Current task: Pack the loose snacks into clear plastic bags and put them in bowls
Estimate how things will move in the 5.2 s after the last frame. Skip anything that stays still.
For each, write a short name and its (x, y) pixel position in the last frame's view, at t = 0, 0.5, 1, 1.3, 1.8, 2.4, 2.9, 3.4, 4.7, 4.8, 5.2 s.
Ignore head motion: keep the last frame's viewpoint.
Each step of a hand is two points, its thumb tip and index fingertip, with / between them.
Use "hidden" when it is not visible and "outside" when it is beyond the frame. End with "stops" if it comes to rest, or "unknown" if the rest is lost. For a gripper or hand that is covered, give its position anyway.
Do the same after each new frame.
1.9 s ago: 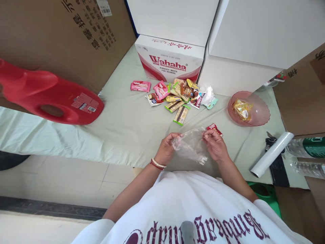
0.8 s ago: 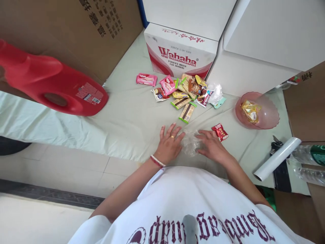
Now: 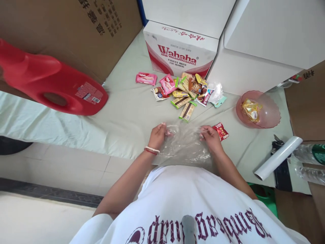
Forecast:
clear plastic bag: (184, 143) (185, 140) (188, 142) (188, 145) (188, 145) (188, 145) (188, 145) (188, 145) (188, 141) (188, 139) (189, 129)
green-edged wafer packet: (188, 110) (188, 110) (188, 110) (188, 110) (188, 115) (185, 131) (187, 134) (187, 134) hidden hidden hidden
green-edged wafer packet: (181, 101) (181, 101) (181, 101) (181, 101) (181, 101) (181, 101) (178, 102) (187, 133) stops
left hand: (167, 123)/(167, 132) (163, 124)/(160, 125) (165, 129)/(166, 132) (159, 132)/(159, 129) (179, 146)/(179, 133) (180, 140)/(177, 125) (173, 138)/(171, 124) (173, 137)/(171, 124) (165, 155)/(172, 134) (164, 155)/(172, 133) (161, 141)/(172, 137)
right hand: (200, 129)/(200, 131) (208, 133)/(209, 136) (216, 133)/(213, 140) (219, 132)/(219, 138) (193, 114)/(183, 110) (193, 136)/(188, 123) (183, 104)/(180, 100) (189, 139)/(189, 135) (211, 148)/(211, 150) (212, 141)/(213, 143) (210, 127)/(213, 129)

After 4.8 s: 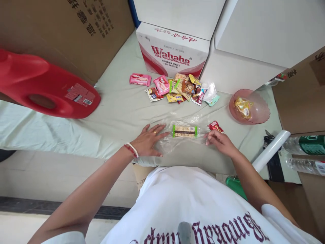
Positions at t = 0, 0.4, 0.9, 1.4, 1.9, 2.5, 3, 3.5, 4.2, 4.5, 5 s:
clear plastic bag: (185, 137) (185, 127) (184, 126) (184, 126) (184, 127) (184, 126) (182, 131) (179, 130) (190, 131) (184, 128) (179, 133)
left hand: (162, 155)/(169, 133) (158, 141)/(169, 136) (166, 131)/(166, 136) (162, 124)/(162, 122) (166, 123)/(164, 124) (179, 133)/(185, 129) (180, 130)/(182, 129) (162, 124)/(160, 123) (184, 135)/(187, 133) (185, 136)/(189, 133) (184, 133)/(177, 129)
right hand: (208, 137)/(209, 140) (206, 125)/(209, 126) (204, 124)/(208, 124) (205, 123)/(209, 125) (206, 123)/(208, 126) (188, 117)/(186, 111) (190, 130)/(183, 130) (189, 137)/(179, 135) (201, 132)/(201, 129) (191, 127)/(190, 129) (186, 132)/(183, 132)

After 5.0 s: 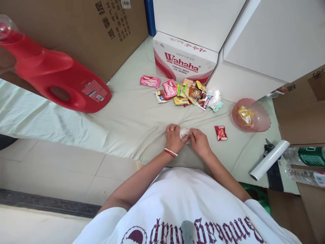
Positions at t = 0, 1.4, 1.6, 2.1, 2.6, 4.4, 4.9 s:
clear plastic bag: (185, 134) (253, 122) stops
green-edged wafer packet: (185, 134) (253, 122) stops
crumpled clear plastic bag: hidden hidden hidden (221, 109) (194, 140) (209, 141) (211, 140)
left hand: (188, 135)/(182, 130) (157, 144)/(154, 139) (157, 144)/(155, 141) (155, 145)/(156, 144) (195, 142)/(194, 144) unknown
right hand: (191, 133)/(188, 134) (257, 110)/(256, 108) (236, 98)/(233, 96) (221, 108)/(222, 111) (195, 142)/(195, 143) (208, 146)/(210, 150) (210, 146)/(210, 147)

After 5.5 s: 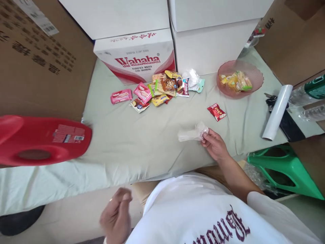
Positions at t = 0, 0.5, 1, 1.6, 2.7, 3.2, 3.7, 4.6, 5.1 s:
crumpled clear plastic bag: (194, 133) (192, 150) (189, 154) (178, 155) (183, 141) (183, 140) (175, 146) (159, 149) (212, 149)
left hand: (127, 195)/(128, 200) (189, 151)/(186, 145) (179, 142)/(178, 145) (165, 158)/(168, 155) (193, 158)/(186, 152) (189, 150)/(189, 153) (176, 146)/(177, 147) (150, 143)/(151, 146) (156, 139)/(156, 144)
right hand: (203, 134)/(204, 136) (195, 152)/(192, 152) (197, 150)/(199, 152) (197, 155)/(196, 155) (187, 140)/(190, 142) (205, 137)/(208, 139) (180, 147)/(182, 146) (170, 139)/(174, 138) (228, 143)/(231, 143)

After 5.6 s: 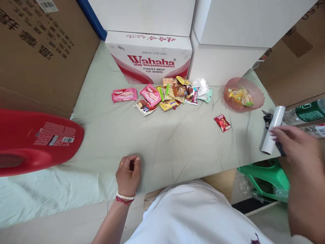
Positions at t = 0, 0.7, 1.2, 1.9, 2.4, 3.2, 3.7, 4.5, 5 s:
clear plastic bag: hidden (234, 94) (189, 143) (182, 145) (181, 146) (188, 146) (192, 144) (192, 147) (188, 142)
left hand: (138, 158)/(138, 159) (152, 157)/(154, 159) (190, 149)/(190, 151) (180, 150)/(179, 151) (178, 158)/(180, 160) (172, 147)/(170, 148) (164, 150)/(162, 149) (168, 149)/(172, 147) (164, 145)/(162, 147)
right hand: (258, 122)/(259, 122) (228, 105)/(228, 106) (194, 149)/(193, 149) (200, 149)/(200, 142) (192, 146)/(191, 147) (204, 149)/(204, 149) (219, 134)/(220, 133) (184, 154)/(179, 155) (190, 170)/(185, 171)

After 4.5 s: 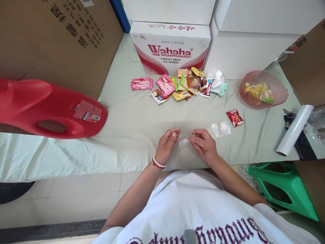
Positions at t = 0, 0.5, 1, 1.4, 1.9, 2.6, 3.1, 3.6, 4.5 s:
clear plastic bag: (201, 135) (197, 131) (202, 127) (198, 131) (193, 135) (194, 140) (196, 138) (190, 133) (198, 127)
left hand: (178, 133)/(181, 134) (175, 129)/(172, 132) (186, 143)/(184, 145) (192, 134)/(185, 128) (187, 127)/(186, 134) (182, 130)/(181, 134) (180, 132)/(179, 136) unknown
right hand: (192, 140)/(187, 141) (197, 158)/(191, 158) (198, 136)/(199, 135) (198, 141)/(194, 142) (209, 143)/(208, 145) (207, 136)/(206, 138) (212, 132)/(211, 133) (217, 122)/(218, 124) (228, 115)/(225, 113)

